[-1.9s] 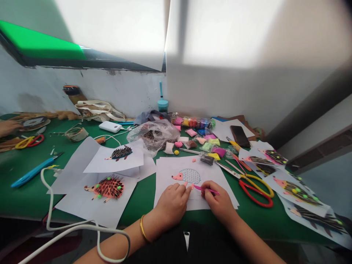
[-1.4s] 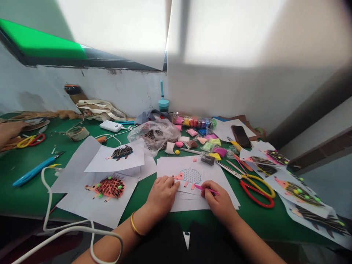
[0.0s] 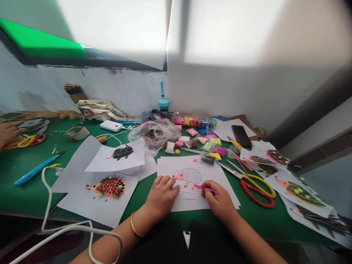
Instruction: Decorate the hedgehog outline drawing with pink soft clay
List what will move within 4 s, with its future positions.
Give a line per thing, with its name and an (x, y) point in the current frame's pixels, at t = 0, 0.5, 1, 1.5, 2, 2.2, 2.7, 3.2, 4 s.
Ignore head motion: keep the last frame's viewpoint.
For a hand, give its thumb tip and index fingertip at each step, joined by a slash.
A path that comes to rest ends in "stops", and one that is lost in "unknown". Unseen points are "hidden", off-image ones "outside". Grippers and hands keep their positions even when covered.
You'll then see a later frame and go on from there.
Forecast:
pink plastic sculpting tool: (206, 189) (206, 189) (205, 189) (205, 189) (205, 189) (205, 189) (205, 189) (196, 189) (185, 183)
left hand: (175, 190)/(180, 187) (176, 190)/(181, 185) (176, 190)/(180, 186) (176, 189)/(182, 183) (169, 184)/(178, 177) (171, 185)/(180, 181) (171, 187)/(179, 180) (169, 184)/(176, 179) (171, 186)/(176, 182)
right hand: (206, 189)/(202, 189) (205, 189)/(202, 189) (205, 189)/(202, 189) (205, 189)/(202, 189) (206, 189)/(202, 190) (205, 189)/(202, 190) (205, 189)/(202, 190) (196, 189)/(190, 187) (186, 183)/(180, 181)

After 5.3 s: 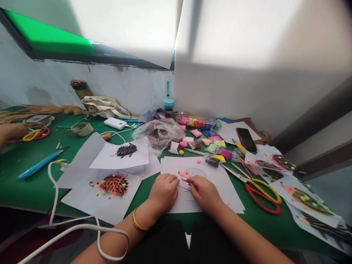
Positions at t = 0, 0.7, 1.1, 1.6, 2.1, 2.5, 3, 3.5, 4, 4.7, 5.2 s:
pink plastic sculpting tool: (190, 183) (191, 183) (197, 184) (212, 197) (210, 200) (210, 199) (200, 187) (197, 183) (210, 188) (205, 190) (210, 189)
left hand: (175, 187)/(181, 182) (176, 186)/(181, 183) (175, 185)/(181, 181) (191, 199)/(193, 197) (191, 199)/(195, 196) (184, 185)/(185, 187) (182, 183)/(183, 186) (182, 185)/(184, 186) (182, 186)/(185, 186) (191, 198)/(191, 198) (191, 198)/(191, 198)
right hand: (192, 184)/(185, 182) (192, 184)/(185, 181) (200, 185)/(194, 183) (212, 197)/(207, 196) (210, 200)/(205, 200) (211, 199)/(205, 199) (200, 187)/(194, 186) (197, 183)/(192, 183) (211, 186)/(206, 187) (205, 189)/(201, 190) (210, 187)/(205, 188)

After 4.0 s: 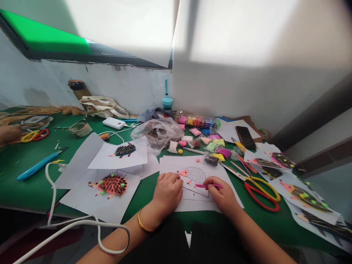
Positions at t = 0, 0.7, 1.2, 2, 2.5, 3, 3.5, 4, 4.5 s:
left hand: (181, 185)/(183, 185) (190, 197)/(190, 197) (189, 197)/(189, 197) (189, 197)/(190, 197) (189, 197)/(190, 197) (190, 198)/(193, 193) (190, 199)/(198, 187) stops

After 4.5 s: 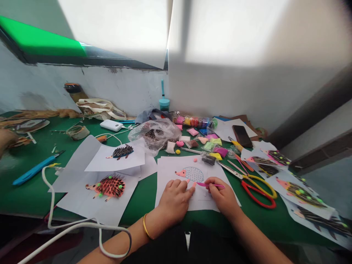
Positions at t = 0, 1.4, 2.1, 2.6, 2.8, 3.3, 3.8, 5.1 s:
pink plastic sculpting tool: (211, 186) (219, 172) stops
packet of black clay: (208, 159) (208, 159) (203, 150) (192, 157) stops
left hand: (187, 197)/(196, 187) (193, 196)/(192, 195) (189, 190)/(191, 191) (183, 154)/(181, 158) (186, 152)/(183, 151) (184, 157)/(184, 159) (187, 158)/(186, 160) (188, 163)/(187, 158)
right hand: (209, 184)/(205, 185) (214, 164)/(212, 156) (202, 152)/(201, 148) (195, 162)/(192, 155) (195, 161)/(192, 155) (195, 162)/(191, 156) (195, 162)/(190, 157) (194, 162)/(191, 158)

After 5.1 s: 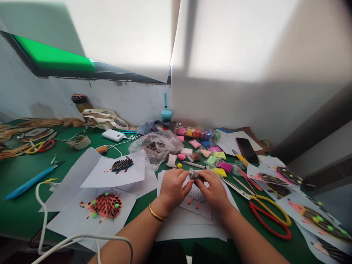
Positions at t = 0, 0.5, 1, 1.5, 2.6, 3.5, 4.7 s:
packet of black clay: (195, 176) (196, 177) (195, 180) (193, 179) (200, 170) (205, 158) (200, 161)
left hand: (192, 181)/(190, 174) (192, 179)/(193, 176) (190, 177)/(190, 177) (188, 174)/(188, 175) (181, 171)/(181, 167) (184, 182)/(187, 181) (192, 184)/(191, 178)
right hand: (198, 179)/(195, 175) (197, 180)/(194, 176) (196, 182)/(192, 177) (194, 184)/(190, 174) (205, 175)/(202, 168) (211, 163)/(209, 156) (191, 185)/(188, 184)

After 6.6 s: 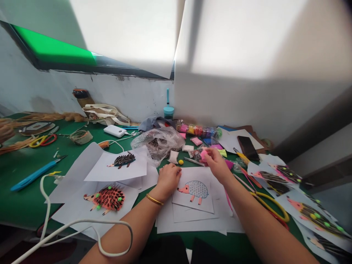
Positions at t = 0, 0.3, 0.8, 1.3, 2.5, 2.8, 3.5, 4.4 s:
lump of pink clay: (204, 155) (217, 174) (208, 163) (204, 170) (203, 170) (203, 170) (201, 170) (193, 178)
left hand: (180, 173)/(181, 172) (180, 173)/(179, 174) (179, 169)/(181, 169) (184, 163)/(181, 163) (187, 168)/(191, 164) (187, 179)/(192, 175) (190, 181)/(192, 175) (195, 180)/(195, 178)
right hand: (205, 153)/(203, 151) (216, 171)/(213, 169) (209, 161)/(205, 161) (202, 171)/(200, 168) (202, 170)/(199, 166) (202, 170)/(199, 166) (200, 172)/(198, 165) (195, 181)/(191, 177)

